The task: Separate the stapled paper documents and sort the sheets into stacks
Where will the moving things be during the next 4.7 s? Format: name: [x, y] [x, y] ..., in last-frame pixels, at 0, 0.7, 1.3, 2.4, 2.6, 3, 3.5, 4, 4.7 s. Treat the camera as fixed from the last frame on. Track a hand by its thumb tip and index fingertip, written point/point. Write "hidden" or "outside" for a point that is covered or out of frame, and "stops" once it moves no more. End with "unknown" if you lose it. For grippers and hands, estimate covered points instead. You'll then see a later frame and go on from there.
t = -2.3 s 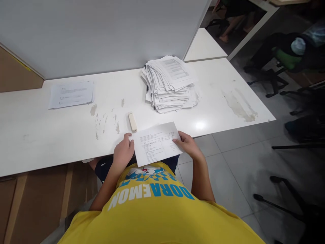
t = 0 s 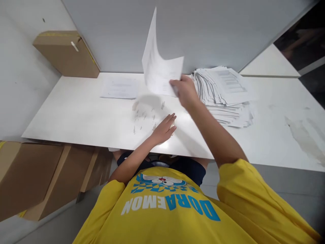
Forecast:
cream stapler: hidden hidden [169, 124] [165, 118] [167, 118] stops
printed form document: [160, 66] [120, 84] stops
document with grey table: [230, 85] [230, 85] [230, 85] [223, 94] [225, 96] [236, 107] [231, 129] [229, 130] [234, 130]
left hand: [176, 126]/[178, 116] [169, 135]/[171, 124] [169, 130]/[170, 121] [166, 124]/[166, 116] [168, 127]/[170, 116] [213, 128]/[217, 117] [219, 126]/[215, 127] [224, 128]/[218, 121] [214, 125]/[210, 121]
right hand: [170, 82]/[169, 78] [177, 87]/[177, 82] [230, 100]/[227, 98] [240, 111]/[243, 110] [243, 115]/[244, 112] [249, 130]/[251, 125] [250, 151]/[253, 140] [244, 139]/[248, 132] [245, 140]/[242, 135]

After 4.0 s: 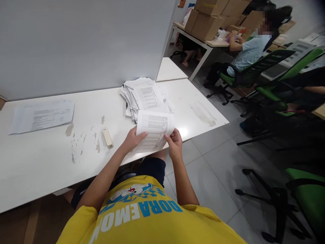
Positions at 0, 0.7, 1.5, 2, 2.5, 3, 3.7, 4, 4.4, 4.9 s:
document with grey table: [154, 131] [153, 131] [142, 162] [145, 152] [137, 155] [138, 149] [141, 137] [125, 134] [57, 125] [49, 119]
left hand: [148, 132]/[147, 126] [139, 132]/[137, 129] [123, 134]/[123, 138] [124, 157]/[125, 148] [114, 161]/[108, 149] [112, 157]/[114, 143] [111, 158]/[117, 144] [111, 167]/[109, 147] [51, 134]/[47, 131] [43, 124]/[32, 114]
right hand: [166, 134]/[168, 127] [163, 135]/[163, 131] [155, 150]/[148, 145] [153, 151]/[154, 148] [140, 163]/[140, 162] [136, 160]/[136, 164] [143, 149]/[146, 150] [134, 141]/[136, 141] [123, 140]/[120, 136] [151, 140]/[149, 139]

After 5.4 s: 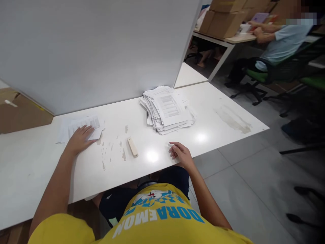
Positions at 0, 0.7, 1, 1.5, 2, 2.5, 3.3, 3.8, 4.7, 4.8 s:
document with grey table: [84, 129] [80, 123] [83, 124] stops
document with grey table: [170, 107] [170, 107] [170, 107] [183, 122] [182, 129] [170, 141] [154, 162] [165, 156] [161, 153] [161, 154]
left hand: [95, 138]/[92, 129] [96, 128]/[95, 124] [85, 131]/[90, 127] [156, 152]/[156, 142] [174, 142]/[167, 136] [162, 144]/[157, 137] [130, 151]/[129, 140] [136, 153]/[138, 143] [127, 155]/[139, 148] [127, 154]/[138, 146]
right hand: [172, 145]/[169, 144] [179, 114]/[184, 112] [179, 114]/[184, 113] [194, 132]/[192, 131] [192, 145]/[191, 140] [178, 145]/[173, 139] [155, 179]/[154, 170] [162, 173]/[162, 165] [159, 163]/[159, 156] [160, 165]/[159, 158]

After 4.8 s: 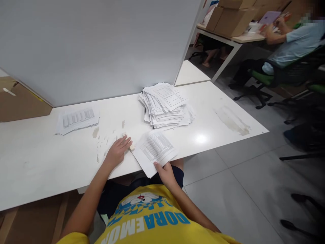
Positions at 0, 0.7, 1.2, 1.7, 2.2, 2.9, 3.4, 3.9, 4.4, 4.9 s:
document with grey table: [154, 150] [139, 168] [72, 121] [73, 124] [76, 125] stops
document with four boxed forms: [170, 97] [170, 97] [170, 97] [170, 97] [170, 97] [168, 99] [169, 98] [158, 108] [153, 139] [160, 152]
left hand: [122, 149]/[133, 142] [122, 167]/[130, 155] [63, 118]/[69, 121] [87, 126]/[79, 120] [82, 125]/[84, 124] [80, 127]/[86, 128] [78, 127]/[83, 128] [114, 135]/[119, 133] [146, 137]/[147, 134] [141, 143]/[140, 133]
right hand: [153, 161]/[153, 155] [154, 164]/[149, 161] [164, 155]/[160, 151] [166, 153]/[162, 150] [168, 112]/[170, 104] [170, 113]/[171, 108] [175, 109]/[172, 110] [165, 125]/[162, 124] [169, 153]/[171, 144] [167, 142]/[166, 139]

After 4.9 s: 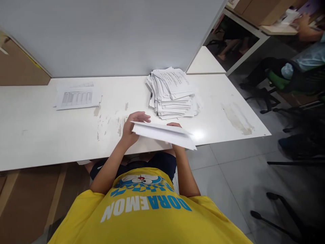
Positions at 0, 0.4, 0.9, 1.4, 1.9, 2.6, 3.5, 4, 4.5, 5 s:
document with four boxed forms: [164, 135] [159, 126] [158, 125] [154, 123] [151, 148] [154, 146] [153, 145] [156, 140] [135, 143] [71, 97]
left hand: [144, 125]/[144, 115] [142, 124]/[133, 104] [146, 119]/[135, 98] [142, 120]/[135, 110] [142, 135]/[140, 122] [126, 139]/[126, 132] [121, 135]/[131, 129] [123, 137]/[132, 129] [114, 138]/[119, 132] [65, 103]/[67, 104]
right hand: [169, 129]/[167, 126] [167, 129]/[166, 125] [164, 129]/[167, 124] [162, 132]/[162, 127] [154, 159]/[150, 148] [151, 155]/[156, 145] [149, 152]/[151, 145] [159, 149]/[158, 142] [143, 144]/[138, 143] [170, 99]/[172, 91]

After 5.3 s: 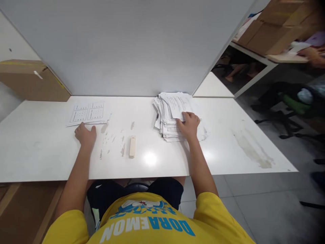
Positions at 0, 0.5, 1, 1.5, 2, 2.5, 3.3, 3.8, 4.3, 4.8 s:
cream stapler: [133, 147] [133, 147] [133, 147] [133, 147] [133, 147] [133, 147] hidden hidden hidden [124, 158]
sheet with lines of text: [181, 106] [179, 114] [168, 134] [166, 137] [169, 140] [173, 141] [184, 110] [184, 114] stops
document with dark stripe: hidden hidden hidden hidden [149, 137] [151, 141] [154, 138] [145, 150] [144, 158] [163, 153]
left hand: [95, 127]/[85, 122] [120, 135]/[121, 131] [157, 139]/[151, 126] [159, 139]/[155, 129] [155, 136]/[156, 133] [152, 135]/[152, 129] [147, 139]/[148, 135] [135, 153]/[137, 147] [128, 156]/[132, 151] [128, 162]/[130, 154]
right hand: [179, 119]/[182, 114] [183, 130]/[179, 126] [164, 156]/[158, 153] [179, 145]/[183, 139] [183, 145]/[180, 141] [186, 143]/[183, 139] [196, 110]/[200, 103] [174, 143]/[155, 146] [155, 158]/[153, 154] [173, 159]/[172, 150]

